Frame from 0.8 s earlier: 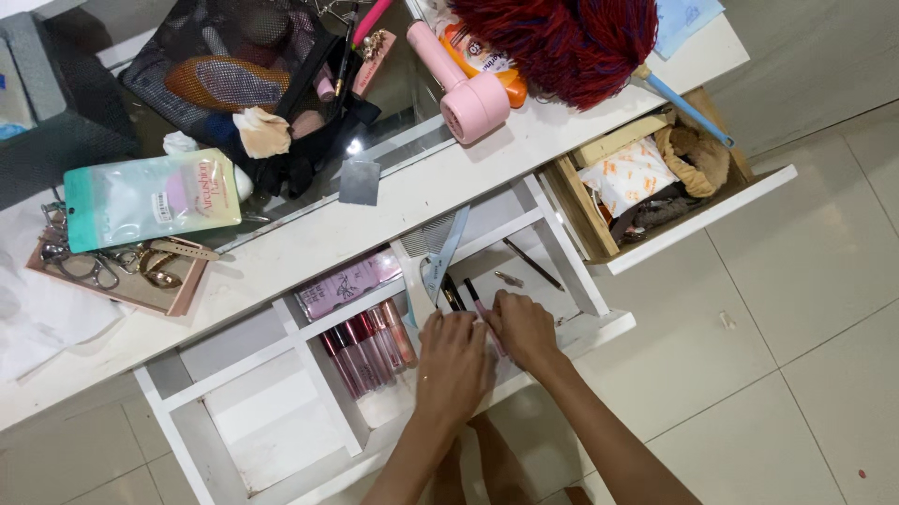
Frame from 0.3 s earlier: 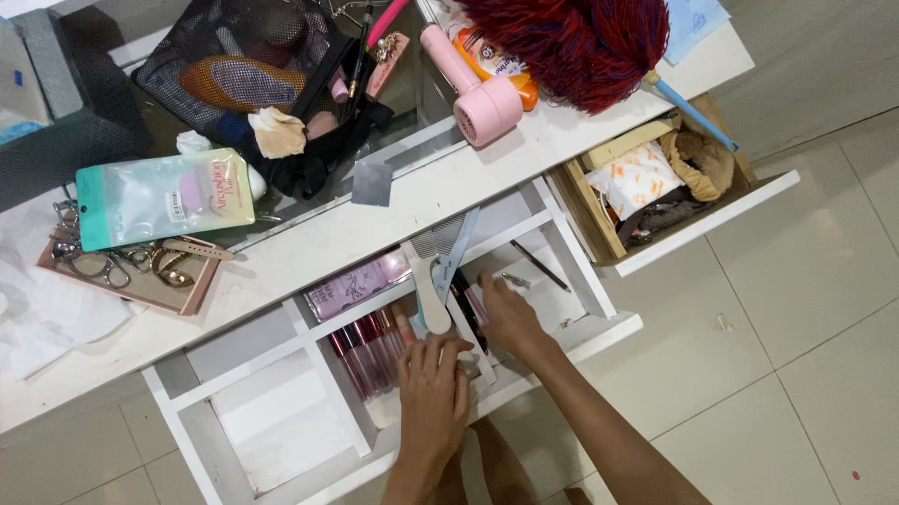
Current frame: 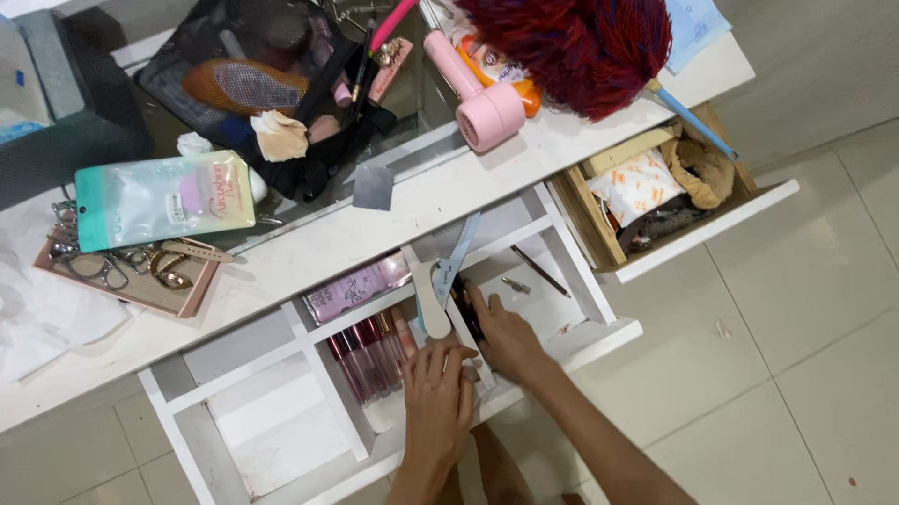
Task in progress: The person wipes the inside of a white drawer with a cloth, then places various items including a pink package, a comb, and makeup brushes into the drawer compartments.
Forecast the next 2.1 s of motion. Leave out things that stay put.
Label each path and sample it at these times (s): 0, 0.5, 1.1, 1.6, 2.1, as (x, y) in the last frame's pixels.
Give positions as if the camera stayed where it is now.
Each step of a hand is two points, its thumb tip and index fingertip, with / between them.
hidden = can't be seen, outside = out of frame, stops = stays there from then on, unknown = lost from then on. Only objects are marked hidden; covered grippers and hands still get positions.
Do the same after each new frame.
pink makeup pencil with black cap: (478, 305) (485, 300) (493, 294) (481, 288) hidden
thin dark makeup brush: (539, 271) (539, 271) (539, 271) (525, 260) hidden
left hand: (462, 375)/(468, 356) (476, 376)/(483, 355) (496, 360)/(496, 329) (506, 335)/(494, 306) (490, 344)/(490, 297)
right hand: (485, 342)/(472, 281) (480, 325)/(478, 291) (529, 281)/(520, 263) (524, 287)/(530, 273) (502, 295)/(504, 290)

